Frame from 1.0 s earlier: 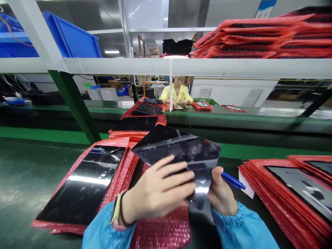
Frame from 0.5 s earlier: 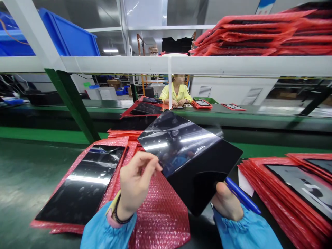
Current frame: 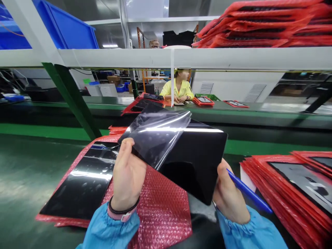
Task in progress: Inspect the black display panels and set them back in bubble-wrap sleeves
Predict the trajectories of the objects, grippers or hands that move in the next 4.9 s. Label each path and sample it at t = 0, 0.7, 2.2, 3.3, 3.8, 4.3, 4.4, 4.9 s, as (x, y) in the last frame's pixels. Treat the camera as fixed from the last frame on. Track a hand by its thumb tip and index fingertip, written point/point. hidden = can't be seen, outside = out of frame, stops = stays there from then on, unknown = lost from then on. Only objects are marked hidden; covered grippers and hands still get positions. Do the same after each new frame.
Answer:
black display panel with clear film: (175, 152) (158, 141) (160, 161) (171, 182) (169, 179) (183, 187) (188, 190) (196, 190)
blue pen: (248, 191) (215, 206) (274, 230) (229, 218) (216, 210) (266, 218) (272, 216) (248, 180)
left hand: (129, 140)/(132, 141) (110, 150)/(116, 151) unknown
right hand: (219, 163)/(203, 146) (183, 183)/(199, 147) (211, 180)/(205, 196) (184, 201)/(185, 169) (185, 207)/(209, 176) (220, 187)/(239, 204) (229, 188)/(252, 200) (217, 159)/(229, 155)

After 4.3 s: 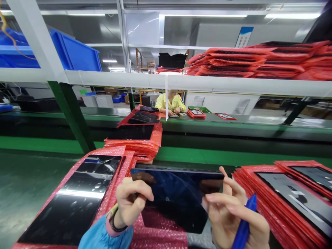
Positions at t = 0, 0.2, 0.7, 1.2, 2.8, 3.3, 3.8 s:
black display panel with clear film: (176, 199) (180, 201) (188, 201) (185, 203) (180, 204) (180, 202) (156, 227)
blue pen: (245, 223) (250, 220) (233, 189) (229, 184) (233, 195) (233, 200) (205, 207)
left hand: (145, 192)/(153, 203) (153, 197)/(163, 200) (175, 217)/(133, 177) (172, 212)/(162, 168) (143, 193)/(153, 162) (168, 194)/(161, 162) (141, 183)/(142, 182)
right hand: (209, 197)/(223, 211) (217, 197)/(234, 206) (207, 170)/(217, 166) (205, 168)/(212, 165) (207, 175)/(221, 170) (207, 171)/(230, 162) (200, 194)/(194, 187)

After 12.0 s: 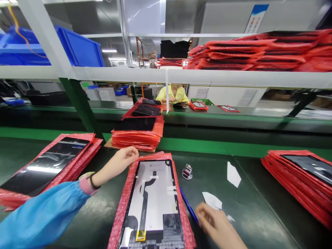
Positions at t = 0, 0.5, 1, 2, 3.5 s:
black display panel with clear film: (153, 204) (153, 198) (156, 181) (156, 157) (161, 160)
blue pen: (189, 205) (189, 193) (186, 191) (198, 168) (206, 158)
left hand: (142, 157)/(139, 159) (142, 183)/(133, 186) unknown
right hand: (192, 218)/(193, 224) (185, 190)/(182, 174) (183, 190)/(177, 175) (173, 159)/(182, 169) (177, 151)/(179, 159)

